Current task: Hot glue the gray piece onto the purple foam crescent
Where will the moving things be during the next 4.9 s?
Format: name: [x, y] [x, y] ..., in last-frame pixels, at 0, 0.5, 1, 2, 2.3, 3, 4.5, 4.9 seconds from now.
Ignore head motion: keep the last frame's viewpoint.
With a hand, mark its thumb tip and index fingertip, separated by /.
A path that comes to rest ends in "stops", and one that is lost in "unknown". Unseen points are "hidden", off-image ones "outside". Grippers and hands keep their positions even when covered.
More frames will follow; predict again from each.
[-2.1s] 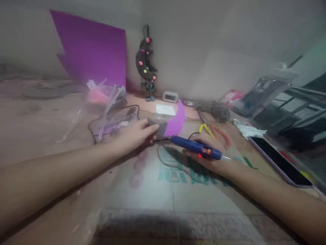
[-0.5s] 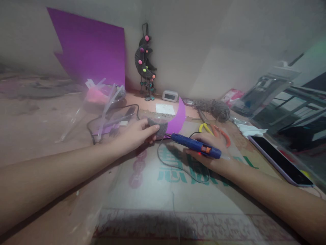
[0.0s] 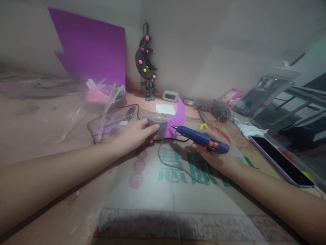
blue hot glue gun: [202, 140] [216, 107] [185, 104] stops
purple foam crescent with gray wrapped end: [175, 122] [178, 133] [178, 134] [171, 115] [173, 149] [176, 149] [178, 153] [180, 151]
gray yarn strand: [184, 171] [184, 171] [184, 171] [165, 156] [169, 166] [203, 131] [175, 141] [177, 139]
left hand: [160, 127]/[154, 133] [163, 132]/[159, 138] [164, 132]/[158, 138] [164, 130]/[159, 132] [165, 134]/[160, 142] [163, 134]/[164, 117] [162, 133]/[165, 121] [161, 140]/[168, 136]
right hand: [192, 144]/[195, 141] [214, 109]/[208, 116] [182, 109]/[183, 109] [169, 166]/[166, 167] [176, 158]/[175, 156] [204, 125]/[202, 131] [177, 141]/[178, 142] [178, 138]/[179, 138]

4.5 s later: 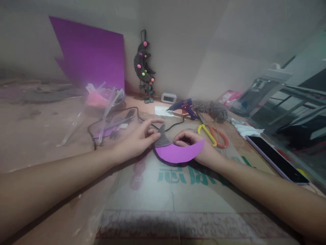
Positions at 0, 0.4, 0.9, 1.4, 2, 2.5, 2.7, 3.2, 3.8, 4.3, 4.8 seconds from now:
purple foam crescent with gray wrapped end: [176, 154] [179, 152] [182, 148] [177, 138] [178, 136] [176, 136] [174, 137] [174, 138] [174, 136] [175, 136] [180, 129]
left hand: [161, 135]/[164, 123] [160, 141]/[167, 137] [166, 148]/[169, 136] [160, 135]/[161, 128] [166, 144]/[165, 140] [170, 149]/[164, 152] [168, 148]/[163, 152] [166, 140]/[161, 152] [167, 148]/[156, 154] [170, 149]/[166, 151] [159, 128]/[160, 134]
right hand: [175, 142]/[176, 144] [176, 139]/[177, 139] [178, 137]/[178, 138] [197, 126]/[191, 130] [184, 131]/[190, 143] [177, 140]/[179, 151] [175, 144]/[177, 153] [174, 145]/[177, 153] [173, 147]/[171, 154] [176, 144]/[179, 154] [180, 134]/[181, 146]

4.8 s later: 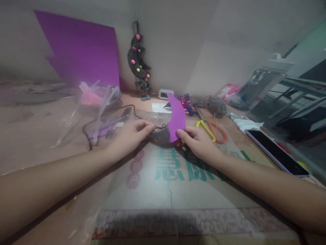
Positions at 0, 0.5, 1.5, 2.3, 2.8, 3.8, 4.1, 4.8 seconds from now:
purple foam crescent with gray wrapped end: [177, 125] [176, 127] [175, 127] [171, 132] [170, 133] [169, 134] [169, 134] [172, 131]
left hand: [155, 126]/[157, 131] [155, 127]/[159, 131] [157, 128]/[158, 133] [163, 141]/[159, 145] [161, 136]/[156, 148] [166, 150]/[159, 154] [167, 154]/[162, 153] [159, 132]/[159, 138]
right hand: [177, 131]/[179, 143] [176, 132]/[178, 143] [176, 133]/[178, 145] [172, 140]/[175, 150] [172, 141]/[175, 150] [171, 143]/[174, 153] [172, 141]/[176, 152] [175, 136]/[178, 147]

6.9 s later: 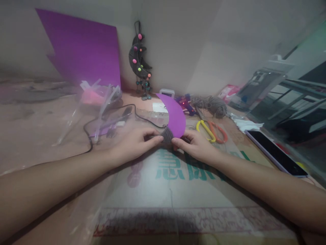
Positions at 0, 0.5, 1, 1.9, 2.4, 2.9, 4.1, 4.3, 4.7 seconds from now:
purple foam crescent with gray wrapped end: [177, 125] [177, 125] [177, 124] [177, 126] [177, 125] [177, 124] [179, 126] [180, 126] [183, 122]

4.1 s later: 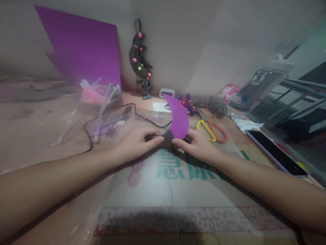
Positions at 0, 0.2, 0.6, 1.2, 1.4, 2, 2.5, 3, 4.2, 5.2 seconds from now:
purple foam crescent with gray wrapped end: [180, 125] [180, 125] [183, 122] [182, 122] [182, 122] [183, 122] [183, 121] [182, 123] [184, 127] [182, 152]
left hand: [164, 138]/[162, 144] [164, 139]/[163, 144] [162, 136]/[158, 144] [162, 137]/[164, 130] [162, 137]/[164, 131] [161, 137]/[164, 132] [159, 133]/[162, 130] [160, 135]/[164, 134] [160, 135]/[164, 134] [161, 132]/[157, 140]
right hand: [172, 141]/[176, 146] [172, 141]/[176, 147] [175, 136]/[178, 144] [176, 130]/[179, 145] [176, 130]/[179, 144] [176, 132]/[179, 145] [177, 131]/[179, 143] [175, 135]/[178, 143] [176, 139]/[176, 141] [176, 144]/[175, 140]

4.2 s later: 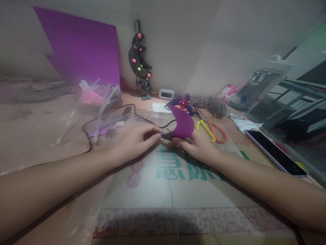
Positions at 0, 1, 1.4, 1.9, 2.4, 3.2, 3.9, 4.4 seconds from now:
purple foam crescent with gray wrapped end: [183, 127] [182, 152] [171, 150] [172, 150] [173, 155] stops
gray yarn strand: hidden hidden [174, 131] [174, 131] [173, 135] [174, 135] [184, 127] [197, 132]
left hand: [159, 135]/[164, 134] [161, 133]/[157, 141] [158, 129]/[155, 137] [159, 130]/[156, 137] [161, 134]/[157, 141] stops
right hand: [176, 139]/[176, 142] [176, 144]/[175, 140] [180, 132]/[177, 134] [177, 133]/[176, 139] [175, 135]/[178, 142] [175, 137]/[179, 144] [187, 123]/[191, 135] [198, 110]/[199, 103]

